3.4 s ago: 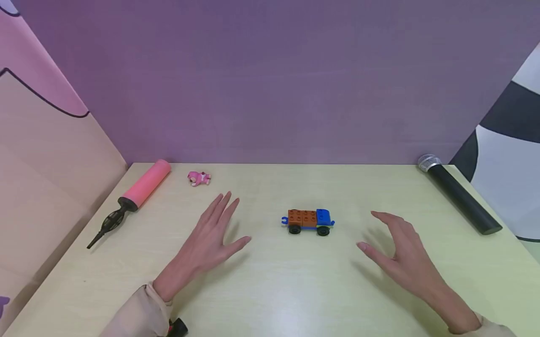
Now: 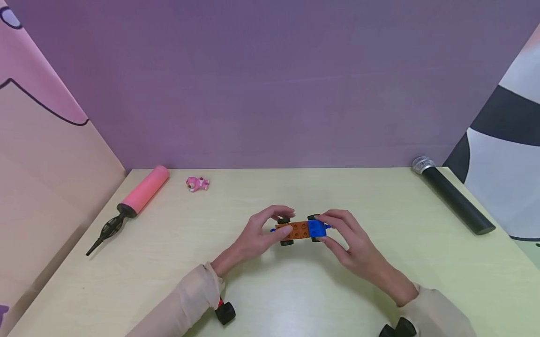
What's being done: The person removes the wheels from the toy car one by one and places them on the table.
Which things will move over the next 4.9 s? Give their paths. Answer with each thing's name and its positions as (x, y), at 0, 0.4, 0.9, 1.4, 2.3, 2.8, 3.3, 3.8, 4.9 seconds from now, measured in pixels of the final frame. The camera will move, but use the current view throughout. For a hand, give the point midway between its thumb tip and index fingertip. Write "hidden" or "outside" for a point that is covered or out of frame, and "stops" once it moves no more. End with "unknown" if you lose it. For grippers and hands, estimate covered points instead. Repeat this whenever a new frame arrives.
small black toy wheel: (316, 240) (313, 243) (313, 224) (310, 220) (312, 220) stops
small black toy wheel: (287, 242) (287, 250) (295, 248) (305, 250) (307, 252) (308, 251) (310, 252) stops
left hand: (303, 218) (312, 224) (307, 216) (308, 216) (309, 219) (310, 220) (309, 221) (312, 224) (313, 226)
right hand: (328, 226) (321, 230) (322, 217) (320, 215) (317, 217) (317, 216) (316, 216) (319, 216) (321, 219)

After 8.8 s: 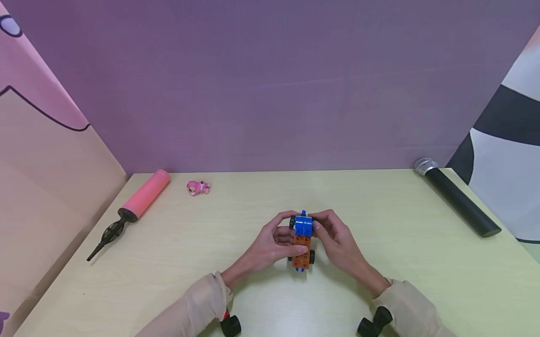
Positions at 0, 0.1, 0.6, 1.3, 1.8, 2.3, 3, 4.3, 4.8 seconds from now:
small black toy wheel: (315, 221) (315, 221) (313, 218) (313, 219) (325, 215) (334, 213) (341, 208) stops
right hand: (321, 219) (320, 219) (321, 216) (321, 217) (329, 214) (338, 214) (346, 208) stops

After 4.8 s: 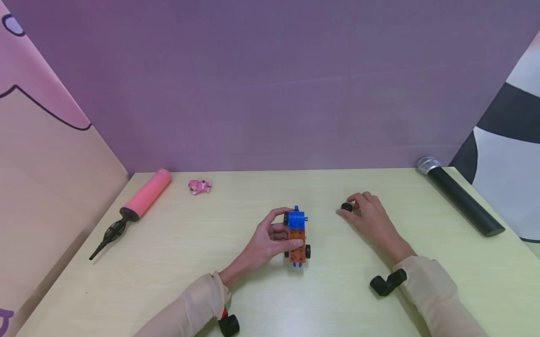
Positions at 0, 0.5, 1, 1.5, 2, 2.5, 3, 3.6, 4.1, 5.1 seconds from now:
small black toy wheel: (308, 251) (307, 249) (308, 247) (307, 246) (308, 243) stops
left hand: (306, 223) (305, 220) (304, 218) (305, 216) stops
right hand: (351, 205) (347, 205) (320, 235) (314, 241) (316, 235) (313, 236) (313, 235) (316, 240) stops

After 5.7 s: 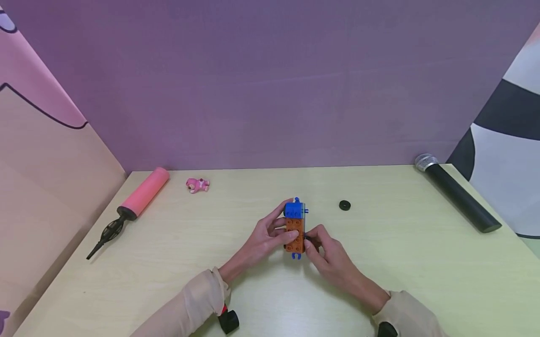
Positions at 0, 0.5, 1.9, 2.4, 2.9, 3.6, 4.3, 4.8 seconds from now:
orange and blue toy car: (294, 228) (293, 227) (287, 222) stops
small black toy wheel: (307, 239) (307, 239) (335, 223) (352, 212) (360, 205) stops
right hand: (314, 238) (314, 237) (337, 223) (354, 212) (363, 205) stops

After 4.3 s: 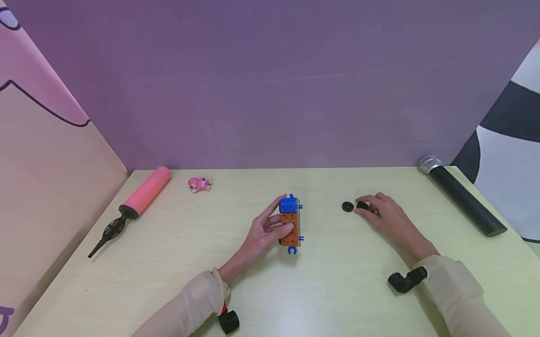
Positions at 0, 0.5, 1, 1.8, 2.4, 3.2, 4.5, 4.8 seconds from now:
orange and blue toy car: (289, 223) (290, 223) (290, 223) (295, 225) (301, 231) (299, 244) stops
left hand: (297, 208) (298, 208) (297, 207) (303, 214) (303, 224) (311, 226) stops
right hand: (364, 204) (363, 204) (368, 200) (308, 241) (320, 227) stops

